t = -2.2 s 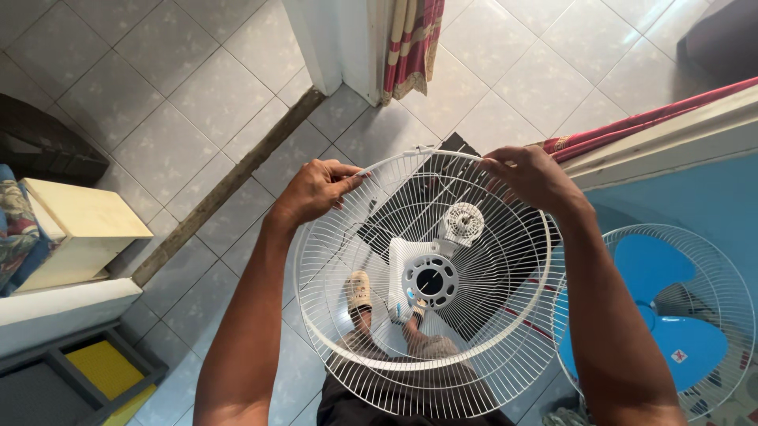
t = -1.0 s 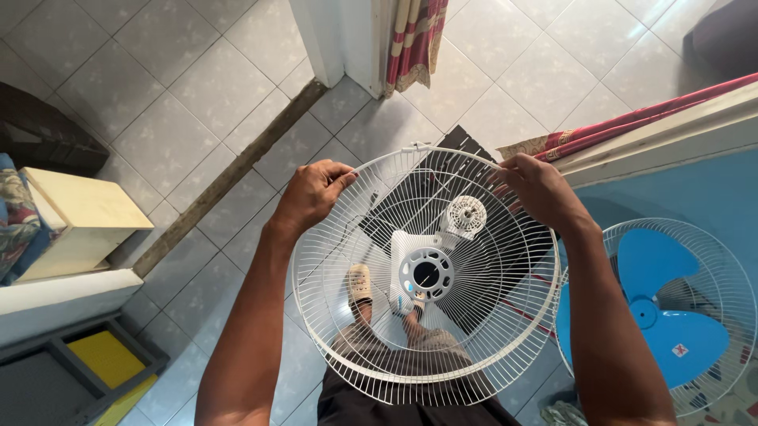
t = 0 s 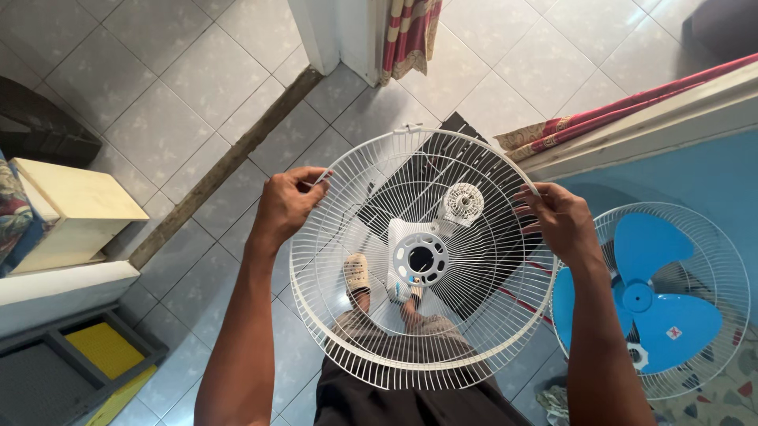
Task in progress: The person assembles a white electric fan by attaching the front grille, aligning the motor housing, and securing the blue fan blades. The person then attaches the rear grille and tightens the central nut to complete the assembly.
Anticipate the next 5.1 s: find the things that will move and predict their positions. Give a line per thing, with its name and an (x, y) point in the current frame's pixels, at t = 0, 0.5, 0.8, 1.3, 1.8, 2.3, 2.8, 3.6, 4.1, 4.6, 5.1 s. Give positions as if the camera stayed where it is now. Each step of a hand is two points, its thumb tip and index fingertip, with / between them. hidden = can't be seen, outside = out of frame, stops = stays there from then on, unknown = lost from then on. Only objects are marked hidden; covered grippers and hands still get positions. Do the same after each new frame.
white wire fan grille: (422, 258) (424, 253) (421, 253) (417, 245) (421, 237) (431, 211) (425, 170) (423, 162) (433, 163) (442, 161) (453, 158)
left hand: (325, 185)/(329, 176) (317, 200)/(321, 178) (307, 216)/(310, 197) (297, 247)/(294, 209) (298, 258)/(298, 221) (318, 258)/(310, 217) (319, 223)/(307, 180) (327, 219)/(313, 181) (340, 219)/(328, 182) (351, 224)/(337, 190) (364, 224)/(351, 191)
right hand: (529, 193)/(521, 190) (538, 199)/(530, 195) (536, 200)/(528, 195) (540, 216)/(532, 204) (541, 260)/(543, 236) (557, 233)/(561, 217) (511, 258)/(513, 241) (467, 270)/(475, 265) (460, 270)/(476, 261) (444, 274)/(465, 267) (432, 273)/(445, 270)

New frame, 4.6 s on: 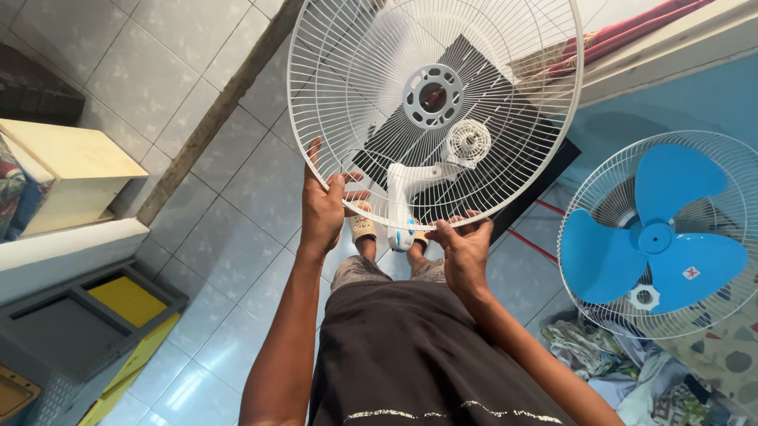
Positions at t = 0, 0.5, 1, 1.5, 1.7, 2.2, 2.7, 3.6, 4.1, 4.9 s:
white wire fan grille: (434, 96) (446, 91) (456, 91) (467, 89) (467, 93) (443, 95) (433, 100) (424, 136) (414, 141) (409, 151)
left hand: (337, 178)/(319, 141) (351, 177)/(333, 141) (370, 183)/(349, 150) (379, 183)/(357, 151) (377, 187)/(353, 157) (362, 195)/(337, 166) (355, 198)/(328, 170) (340, 223)/(316, 192) (334, 232)/(310, 202) (339, 242)/(310, 213)
right hand: (443, 222)/(465, 212) (430, 222)/(444, 217) (428, 219)/(436, 220) (449, 219)/(450, 218) (447, 220)/(447, 220) (454, 220)/(459, 219) (469, 216)/(475, 214) (480, 230)/(490, 230) (483, 231)/(485, 227) (454, 248)/(466, 242)

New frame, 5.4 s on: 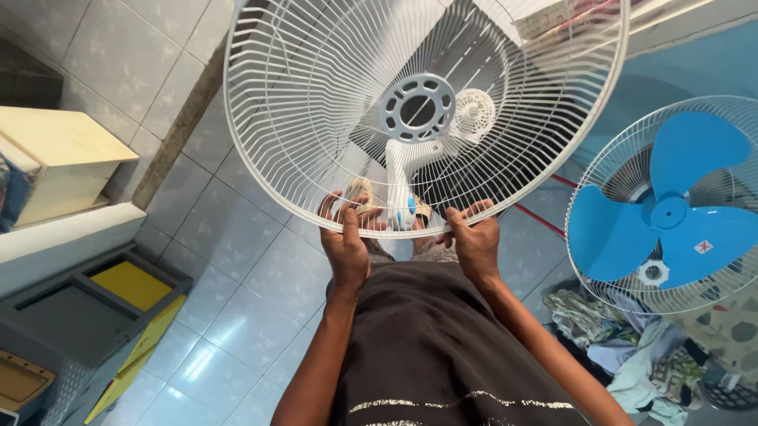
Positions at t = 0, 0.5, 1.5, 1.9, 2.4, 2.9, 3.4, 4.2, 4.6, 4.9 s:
white wire fan grille: (419, 104) (416, 107) (440, 163) (431, 174) (437, 179) (441, 182) (438, 181) (427, 182) stops
left hand: (349, 210)/(340, 189) (342, 205)/(337, 183) (334, 190)/(339, 176) (324, 170)/(332, 159) (337, 116)/(339, 117) (344, 123)/(344, 118) (346, 106)/(344, 108) (341, 103)/(334, 108) (322, 151)/(324, 145) (319, 153)/(323, 144)
right hand: (451, 208)/(461, 213) (500, 197)/(498, 179) (425, 27)/(426, 12) (428, 38)/(425, 35) (462, 48)/(463, 48) (467, 57)/(466, 54) (462, 54)/(461, 54) (451, 53)/(448, 55) (455, 52)/(452, 49) (453, 51)/(450, 48)

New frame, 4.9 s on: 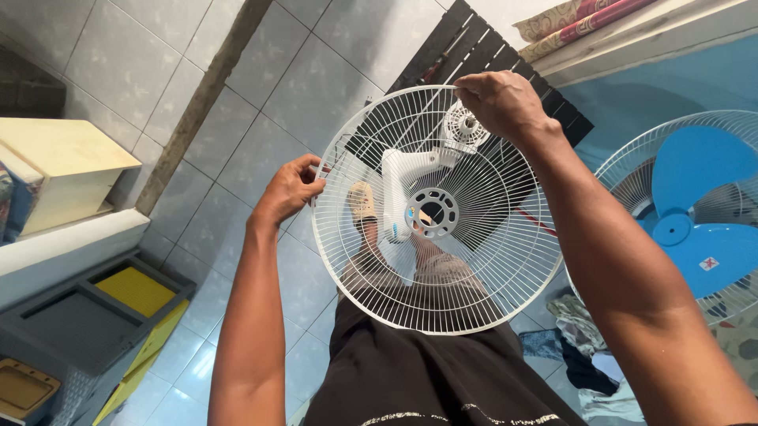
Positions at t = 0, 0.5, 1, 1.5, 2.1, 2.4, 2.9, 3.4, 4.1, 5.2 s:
white wire fan grille: (432, 212) (437, 209) (445, 204) (437, 205) (434, 215) (424, 210) (427, 197) (411, 216) (451, 223) (446, 230)
left hand: (325, 184)/(328, 174) (325, 205)/(327, 200) (341, 229)/(339, 215) (326, 181)/(326, 181) (329, 187)/(329, 181) (320, 172)/(320, 165) (323, 182)/(322, 164) (319, 143)/(330, 136) (391, 117)/(389, 118) (368, 144)/(375, 131)
right hand: (458, 90)/(455, 86) (470, 86)/(470, 88) (493, 81)/(492, 83) (527, 118)/(525, 109) (546, 171)/(544, 159) (538, 181)/(537, 167) (540, 197)/(538, 186) (514, 178)/(543, 148) (456, 93)/(457, 94) (447, 108)/(445, 101)

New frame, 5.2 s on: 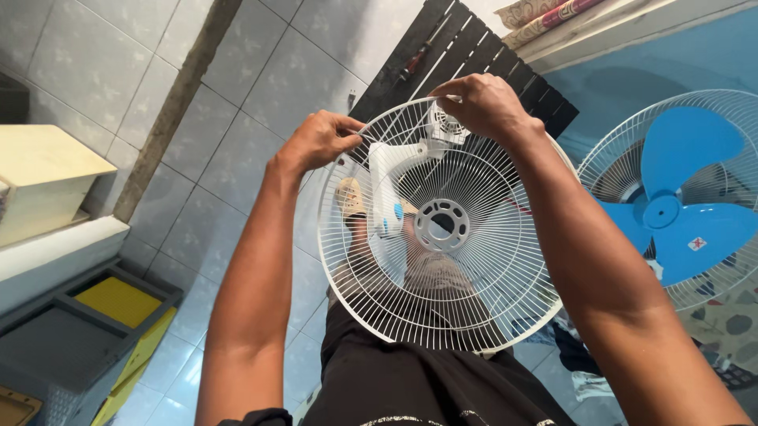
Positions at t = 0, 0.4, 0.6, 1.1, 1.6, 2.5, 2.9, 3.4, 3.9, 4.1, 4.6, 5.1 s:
white wire fan grille: (443, 225) (447, 222) (446, 223) (460, 224) (462, 222) (462, 209) (463, 206) (464, 203) (465, 202) (468, 201) (481, 162) (477, 153)
left hand: (361, 141)/(367, 127) (347, 165)/(347, 160) (347, 167)/(343, 162) (341, 192)/(340, 186) (351, 209)/(346, 197) (351, 190)/(349, 187) (348, 210)/(352, 199) (349, 222)/(352, 210) (351, 228)/(351, 209) (357, 227)/(354, 213) (378, 235)/(361, 203) (371, 206)/(359, 175)
right hand: (440, 102)/(437, 94) (446, 96)/(445, 90) (445, 97)/(443, 91) (465, 96)/(461, 90) (467, 92)/(467, 87) (512, 77)/(513, 71) (516, 73)/(515, 69) (521, 69)/(520, 64) (522, 66)/(523, 61) (527, 67)/(528, 61) (612, 60)/(610, 49) (624, 107)/(621, 109)

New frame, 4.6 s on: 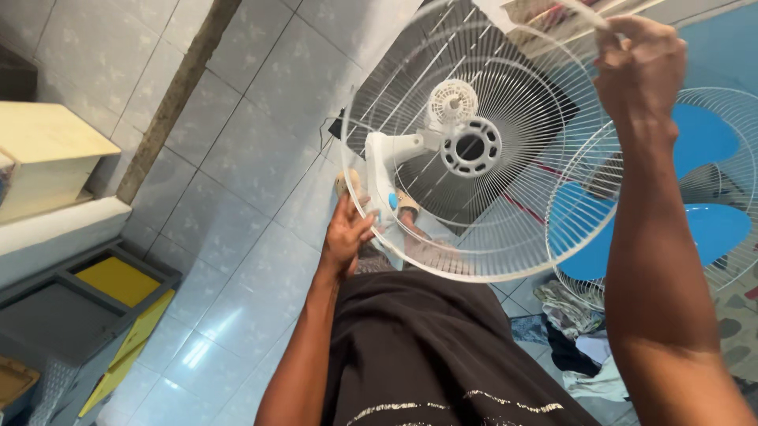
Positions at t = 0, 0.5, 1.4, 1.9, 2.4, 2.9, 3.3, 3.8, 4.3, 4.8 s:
white wire fan grille: (473, 146) (469, 136) (429, 128) (437, 150) (454, 119) (447, 90) (444, 84) (447, 76) stops
left hand: (369, 219)/(353, 187) (362, 189)/(351, 157) (301, 131)/(302, 111) (331, 70)/(339, 49) (324, 74)/(336, 40) (327, 106)/(317, 65) (331, 95)/(325, 79) (348, 69)/(343, 55) (363, 56)/(363, 44) (365, 62)/(362, 53)
right hand: (607, 39)/(607, 28) (620, 89)/(617, 92) (557, 147)/(566, 140) (573, 82)/(561, 58) (582, 144)/(577, 129) (567, 122)/(567, 105) (550, 108)/(557, 93) (540, 122)/(540, 116) (536, 126)/(539, 117) (534, 124)/(538, 113)

